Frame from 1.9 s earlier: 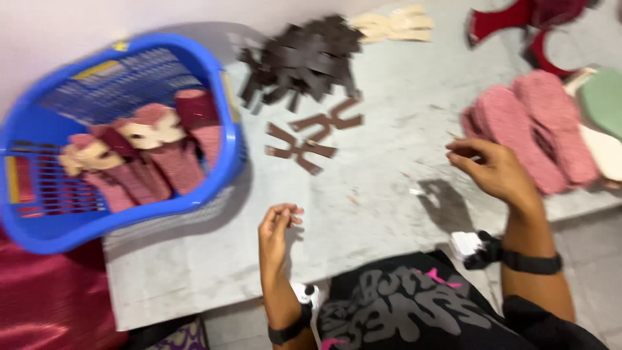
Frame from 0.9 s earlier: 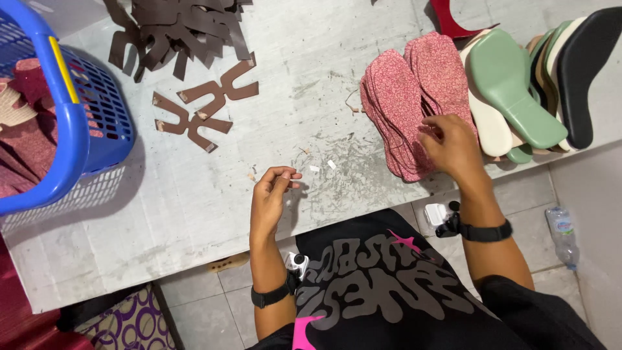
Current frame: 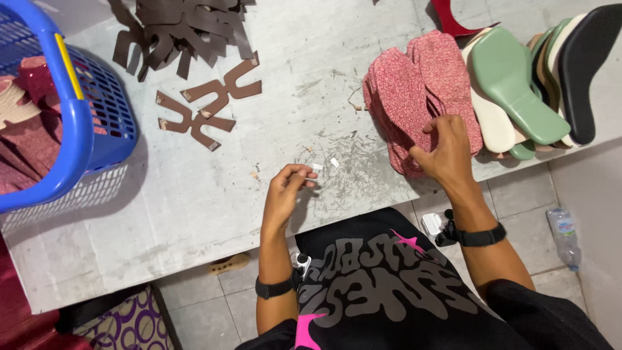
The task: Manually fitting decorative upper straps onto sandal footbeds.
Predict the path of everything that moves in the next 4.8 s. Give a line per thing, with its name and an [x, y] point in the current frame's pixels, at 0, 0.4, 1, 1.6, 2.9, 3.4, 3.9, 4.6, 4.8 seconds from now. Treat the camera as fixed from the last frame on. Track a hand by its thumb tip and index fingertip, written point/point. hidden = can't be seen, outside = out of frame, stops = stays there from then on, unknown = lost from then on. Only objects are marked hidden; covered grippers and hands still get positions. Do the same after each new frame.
pink speckled sandal footbed: [405, 105] [299, 172] [216, 191] [167, 198] [176, 165] [180, 170] [196, 174] [266, 178] [281, 181]
cream H-shaped strap: outside outside outside outside outside outside [257, 53] [243, 146] [261, 155]
left hand: [303, 172]/[311, 170] [304, 171]/[304, 142] [174, 187]/[214, 162] [141, 184]/[175, 173] [157, 148]/[180, 147] [163, 153]/[181, 150] [164, 154]/[190, 145] [215, 157]/[243, 148] [227, 165]/[260, 155]
right hand: [418, 148]/[429, 130] [337, 206]/[330, 183] [240, 222]/[230, 199] [178, 240]/[163, 203] outside outside [254, 49]/[256, 40] [257, 146]/[260, 141] [270, 158]/[275, 148]

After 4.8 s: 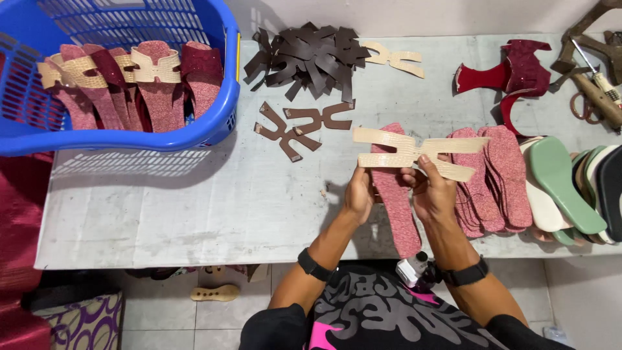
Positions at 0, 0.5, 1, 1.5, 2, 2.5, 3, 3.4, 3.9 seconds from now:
pink speckled sandal footbed: [394, 191] [437, 200] [442, 204] [427, 211] [435, 220] [442, 218] [445, 219] [441, 220] [435, 220]
cream H-shaped strap: [418, 154] [467, 169] [469, 173] [461, 185] [469, 194] [478, 195] [480, 198] [477, 199] [469, 197]
left hand: [360, 161]/[386, 162] [426, 176]/[437, 176] [426, 174]/[445, 172] [411, 182]/[420, 181] [427, 195]/[435, 199] [396, 189]/[383, 178] [443, 194]/[431, 168] [435, 196]/[430, 176] [431, 191]/[422, 178]
right hand: [425, 158]/[427, 153] [468, 171]/[468, 164] [523, 164]/[526, 153] [455, 188]/[462, 157] [454, 190]/[455, 160] [461, 193]/[462, 167] [456, 195]/[455, 170] [453, 197]/[451, 172] [448, 195]/[445, 172]

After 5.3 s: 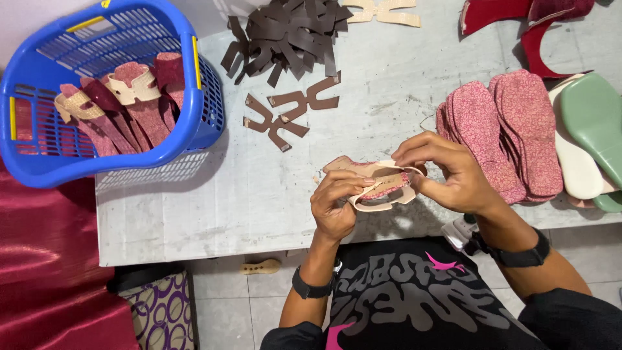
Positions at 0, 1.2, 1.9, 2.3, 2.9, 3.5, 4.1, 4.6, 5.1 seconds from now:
pink speckled sandal footbed: [369, 178] [385, 179] [370, 200] [364, 203] [371, 193] [363, 198] [365, 198] [363, 207] [364, 204]
cream H-shaped strap: [381, 202] [385, 201] [396, 190] [397, 188] [398, 185] [391, 189] [387, 183] [377, 193] [378, 194]
left hand: [363, 188]/[359, 188] [371, 178]/[368, 177] [378, 165]/[377, 157] [361, 163]/[370, 155] [361, 183]/[358, 162] [351, 183]/[352, 171] [354, 180]/[355, 172] [355, 190]/[360, 189] [355, 190]/[357, 182]
right hand: [413, 179]/[400, 165] [398, 186]/[396, 171] [393, 174]/[393, 169] [398, 173]/[394, 170] [405, 169]/[401, 164] [398, 173]/[395, 168] [394, 171]/[394, 169] [384, 176]/[379, 171] [389, 178]/[387, 172]

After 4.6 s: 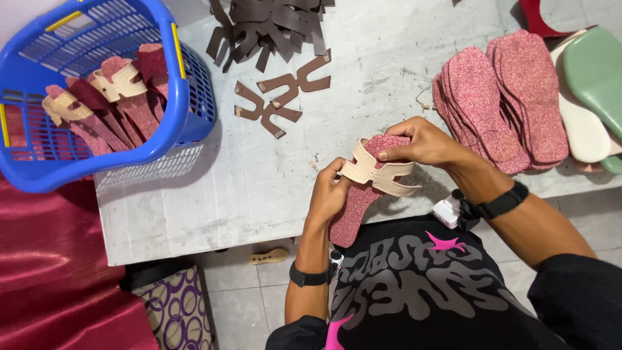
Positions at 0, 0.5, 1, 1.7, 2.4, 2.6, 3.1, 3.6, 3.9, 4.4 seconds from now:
pink speckled sandal footbed: [362, 191] [363, 187] [360, 186] [378, 183] [385, 186] [384, 187] [374, 188] [375, 181] [380, 179] [398, 179]
cream H-shaped strap: [375, 175] [377, 176] [378, 173] [386, 170] [385, 184] [381, 184] [365, 175] [351, 163] [355, 165] [368, 165]
left hand: [353, 173]/[358, 172] [353, 173]/[354, 165] [352, 171]/[354, 158] [344, 161]/[362, 158] [375, 149]/[377, 152] [372, 160]/[376, 154] [355, 153]/[362, 152] [334, 146]/[342, 145] [338, 149]/[347, 144] [352, 153]/[360, 145]
right hand: [382, 156]/[376, 152] [386, 158]/[385, 153] [381, 160]/[378, 157] [393, 147]/[384, 129] [385, 157]/[374, 137] [376, 160]/[370, 126] [384, 116]/[390, 108] [380, 159]/[373, 131] [382, 156]/[378, 137] [391, 152]/[385, 138]

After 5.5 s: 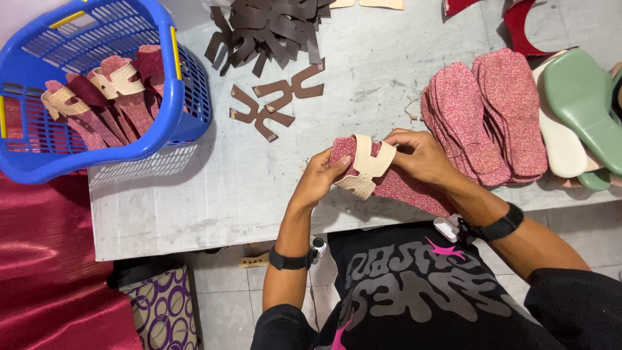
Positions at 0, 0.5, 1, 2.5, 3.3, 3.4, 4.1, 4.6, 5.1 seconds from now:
pink speckled sandal footbed: [391, 181] [380, 184] [339, 185] [281, 180] [321, 188] [334, 186] [374, 167] [309, 170] [237, 170]
cream H-shaped strap: [366, 168] [355, 171] [319, 171] [269, 170] [312, 173] [324, 173] [358, 149] [299, 155] [229, 160]
left hand: [348, 157]/[356, 150] [337, 160]/[345, 153] [302, 163]/[312, 158] [252, 153]/[263, 153] [292, 150]/[305, 145] [303, 149]/[317, 145] [340, 125]/[349, 119] [268, 137]/[279, 130] [196, 147]/[207, 139]
right hand: [380, 155]/[377, 153] [369, 157]/[375, 158] [327, 161]/[328, 166] [277, 157]/[282, 166] [325, 163]/[322, 160] [338, 161]/[335, 164] [374, 140]/[369, 143] [314, 144]/[312, 146] [246, 144]/[240, 143]

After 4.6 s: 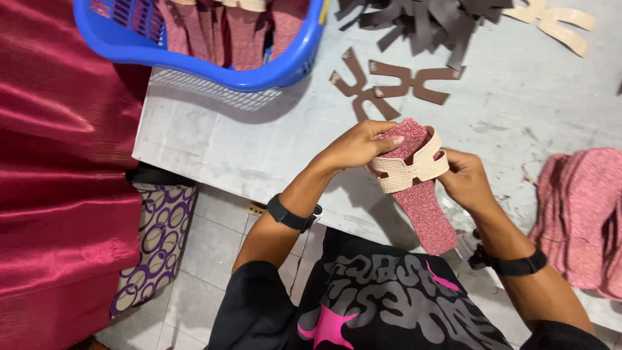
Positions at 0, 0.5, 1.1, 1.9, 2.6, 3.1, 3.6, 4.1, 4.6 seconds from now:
pink speckled sandal footbed: [416, 190] [341, 153] [317, 133] [318, 140] [279, 141] [267, 108] outside [310, 19] [315, 25]
cream H-shaped strap: [413, 169] [336, 138] [312, 120] [311, 123] [282, 126] [277, 73] outside outside outside
left hand: [402, 140]/[411, 134] [314, 110]/[326, 104] [291, 102]/[305, 77] [290, 122]/[306, 77] [272, 121]/[306, 81] [225, 10]/[260, 43] outside [210, 19]/[221, 8] [222, 30]/[234, 24]
right hand: [429, 162]/[423, 162] [357, 127]/[352, 122] [328, 108]/[326, 103] [324, 112]/[325, 111] [285, 82]/[280, 68] [277, 42]/[271, 34] outside outside outside

